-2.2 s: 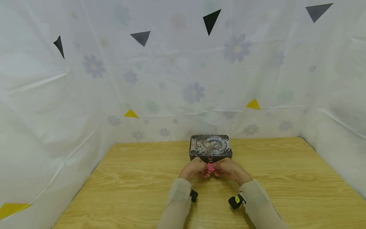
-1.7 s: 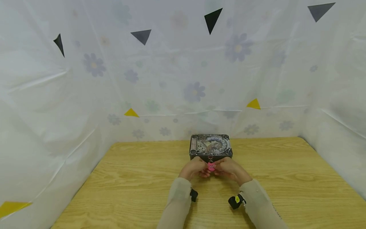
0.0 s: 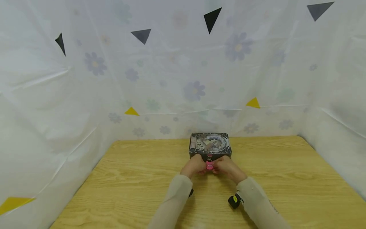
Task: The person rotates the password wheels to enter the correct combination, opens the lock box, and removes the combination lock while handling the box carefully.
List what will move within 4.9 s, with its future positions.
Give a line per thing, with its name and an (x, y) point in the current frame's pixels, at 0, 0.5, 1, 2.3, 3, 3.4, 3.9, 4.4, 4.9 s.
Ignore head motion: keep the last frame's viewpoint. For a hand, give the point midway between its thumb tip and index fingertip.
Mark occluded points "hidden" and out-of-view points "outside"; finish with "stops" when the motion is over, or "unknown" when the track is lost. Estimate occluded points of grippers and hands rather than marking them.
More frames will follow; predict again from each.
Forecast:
left hand: (207, 168) (211, 167) (211, 167) (212, 166) (211, 166) (212, 168) (213, 169) (216, 170) (216, 172)

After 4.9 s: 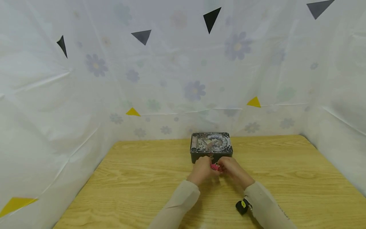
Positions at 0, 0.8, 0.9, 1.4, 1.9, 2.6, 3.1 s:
pink combination padlock: (215, 167) (215, 166) (215, 167) (213, 170) (201, 168) (186, 166) (185, 167)
left hand: (217, 172) (217, 172) (217, 172) (214, 168) (201, 166) (186, 165) (185, 168)
right hand: (220, 164) (219, 164) (220, 164) (217, 166) (208, 167) (192, 169) (188, 169)

